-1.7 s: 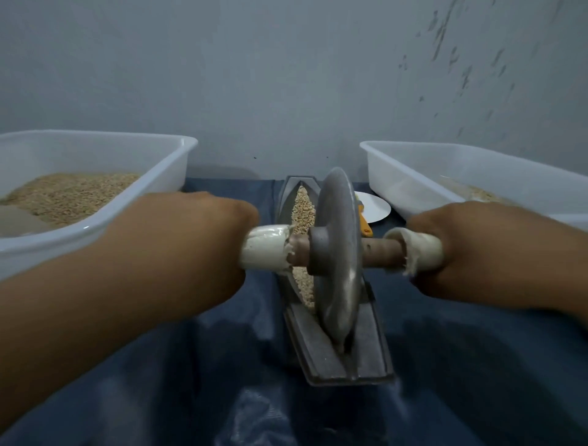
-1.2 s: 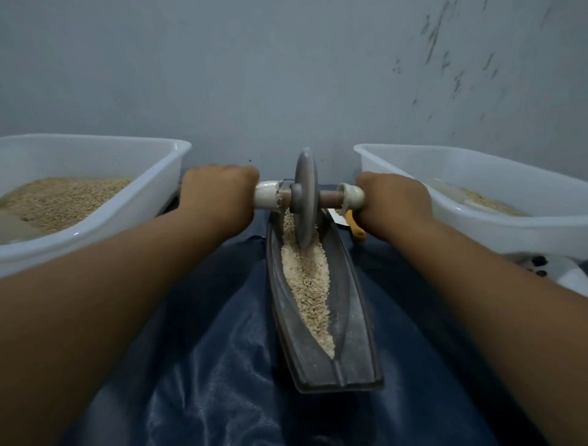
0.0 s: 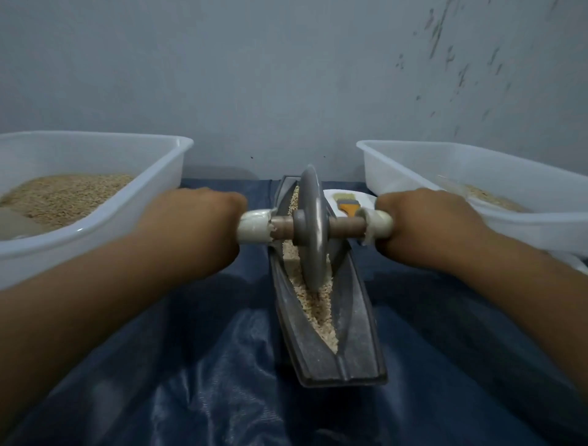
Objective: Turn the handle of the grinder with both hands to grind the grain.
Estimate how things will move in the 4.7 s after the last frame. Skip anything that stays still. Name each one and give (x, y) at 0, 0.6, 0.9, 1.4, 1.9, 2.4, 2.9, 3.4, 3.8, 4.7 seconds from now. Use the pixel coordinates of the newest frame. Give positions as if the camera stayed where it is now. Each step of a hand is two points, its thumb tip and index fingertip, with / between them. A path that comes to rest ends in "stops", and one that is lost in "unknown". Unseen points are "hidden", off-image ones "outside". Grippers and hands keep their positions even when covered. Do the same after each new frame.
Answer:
metal grinding wheel with wooden handles: (312, 228) (309, 201) (313, 213) (318, 234) (308, 215) (314, 236) (313, 227) (313, 225) (308, 216) (303, 202)
left hand: (227, 232)/(226, 227) (238, 197)/(241, 192) (236, 208)/(238, 204) (228, 232)/(227, 228) (238, 215)/(238, 211) (238, 239)/(236, 231) (241, 228)/(239, 222) (242, 226)/(241, 219) (242, 218)/(243, 209) (241, 209)/(245, 202)
right hand: (380, 235)/(388, 228) (373, 215)/(377, 208) (369, 226)/(378, 217) (389, 243)/(393, 240) (369, 224)/(375, 213) (378, 241)/(384, 235) (373, 234)/(382, 229) (372, 235)/(376, 227) (363, 225)/(372, 216) (364, 207)/(367, 199)

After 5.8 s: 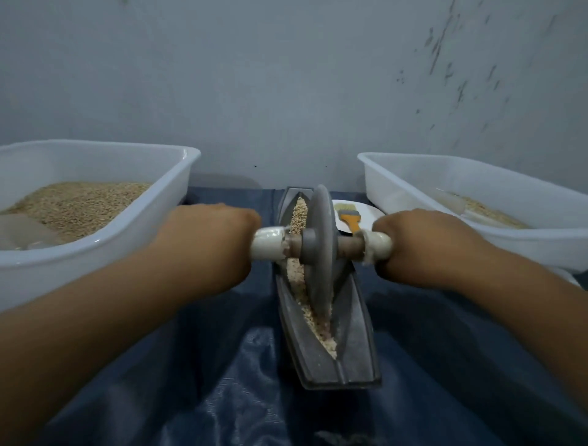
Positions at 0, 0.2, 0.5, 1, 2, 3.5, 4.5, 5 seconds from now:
metal grinding wheel with wooden handles: (321, 247) (337, 266) (313, 225) (324, 260) (312, 221) (332, 263) (339, 262) (311, 211)
left hand: (240, 249)/(240, 243) (230, 265)/(231, 256) (246, 229)/(247, 222) (237, 261)/(234, 254) (247, 223)/(251, 214) (235, 262)/(233, 257) (233, 261)/(233, 252) (250, 214)/(256, 206)
right hand: (385, 262)/(387, 255) (418, 291)/(409, 270) (366, 239)/(370, 228) (398, 275)/(403, 267) (365, 244)/(368, 228) (404, 281)/(408, 273) (407, 291)/(396, 270) (361, 224)/(362, 217)

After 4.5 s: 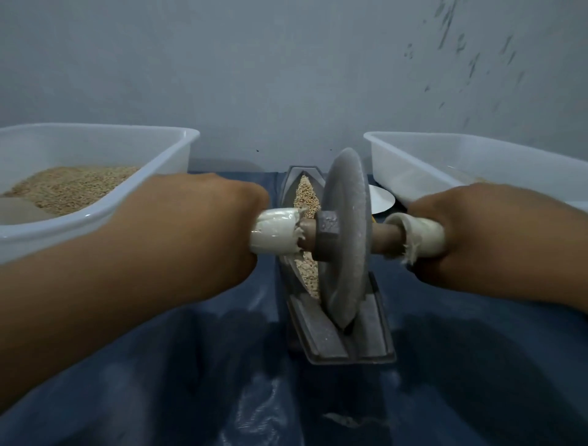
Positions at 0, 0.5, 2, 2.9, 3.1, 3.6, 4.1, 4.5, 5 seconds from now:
metal grinding wheel with wooden handles: (347, 237) (315, 189) (328, 228) (330, 240) (318, 208) (327, 229) (319, 200) (316, 209) (320, 218)
left hand: (234, 239)/(233, 228) (252, 193)/(258, 185) (249, 230)/(248, 221) (228, 262)/(248, 240) (254, 212)/(250, 204) (241, 235)/(241, 221) (256, 201)/(256, 193) (253, 215)/(250, 207) (244, 224)/(239, 217)
right hand: (420, 268)/(408, 246) (369, 203)/(370, 195) (394, 243)/(397, 237) (412, 250)/(412, 238) (373, 221)/(374, 212) (401, 241)/(404, 233) (373, 222)/(373, 209) (380, 220)/(386, 211) (382, 224)/(390, 215)

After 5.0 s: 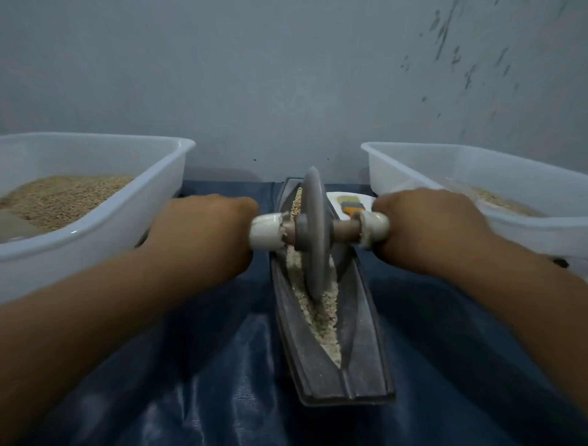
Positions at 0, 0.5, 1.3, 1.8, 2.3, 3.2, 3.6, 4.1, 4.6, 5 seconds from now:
metal grinding wheel with wooden handles: (316, 232) (317, 223) (308, 194) (334, 258) (312, 195) (309, 196) (321, 240) (311, 210) (324, 243) (321, 234)
left hand: (238, 237)/(233, 231) (249, 224)/(248, 216) (247, 196)/(251, 190) (227, 271)/(227, 255) (250, 194)/(254, 187) (248, 200)/(252, 193) (238, 243)/(233, 238) (249, 214)/(249, 207) (235, 246)/(231, 240) (239, 239)/(235, 232)
right hand: (380, 238)/(388, 229) (375, 239)/(383, 230) (372, 198)/(369, 195) (420, 273)/(433, 262) (369, 207)/(368, 203) (367, 205)/(367, 199) (392, 254)/(398, 247) (368, 224)/(372, 213) (397, 257)/(402, 248) (383, 247)/(388, 239)

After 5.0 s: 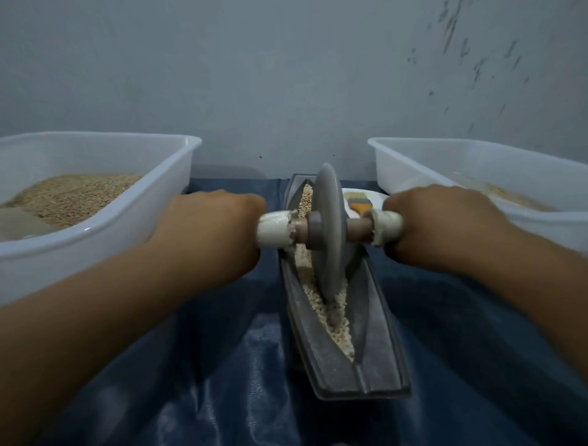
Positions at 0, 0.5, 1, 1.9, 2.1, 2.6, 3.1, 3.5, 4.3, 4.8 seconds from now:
metal grinding wheel with wooden handles: (329, 231) (320, 216) (327, 242) (327, 228) (340, 257) (318, 208) (335, 244) (328, 236) (343, 272) (320, 196)
left hand: (248, 236)/(244, 229) (253, 222)/(251, 212) (247, 243)/(242, 235) (259, 224)/(258, 215) (245, 263)/(245, 245) (261, 213)/(258, 201) (254, 245)/(251, 231) (257, 238)/(252, 225) (224, 304)/(222, 272) (262, 197)/(263, 185)
right hand: (392, 243)/(397, 235) (381, 228)/(390, 218) (404, 247)/(408, 241) (389, 240)/(395, 234) (413, 277)/(422, 262) (377, 220)/(374, 206) (398, 259)/(410, 249) (393, 243)/(401, 234) (422, 277)/(438, 260) (377, 213)/(371, 201)

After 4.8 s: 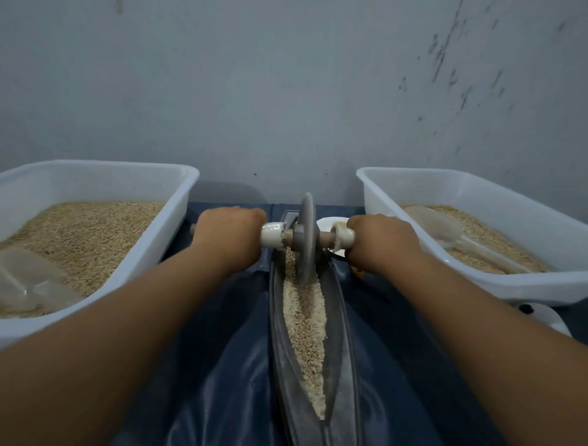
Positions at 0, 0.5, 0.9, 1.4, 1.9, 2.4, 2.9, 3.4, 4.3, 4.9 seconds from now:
metal grinding wheel with wooden handles: (308, 238) (325, 329) (305, 241) (321, 317) (305, 252) (319, 310) (312, 250) (318, 298) (307, 256) (310, 286)
left hand: (255, 238)/(256, 230) (218, 345)/(226, 325) (254, 247)/(253, 236) (236, 326)/(238, 312) (253, 258)/(250, 247) (241, 308)/(241, 301) (256, 249)/(254, 239) (251, 289)/(249, 282) (255, 258)/(255, 249) (248, 284)/(246, 277)
right hand: (359, 254)/(355, 243) (395, 345)/(401, 326) (358, 248)/(358, 240) (388, 334)/(398, 322) (357, 261)/(360, 249) (386, 325)/(398, 317) (357, 258)/(357, 248) (376, 312)/(387, 306) (361, 268)/(359, 261) (370, 292)/(371, 287)

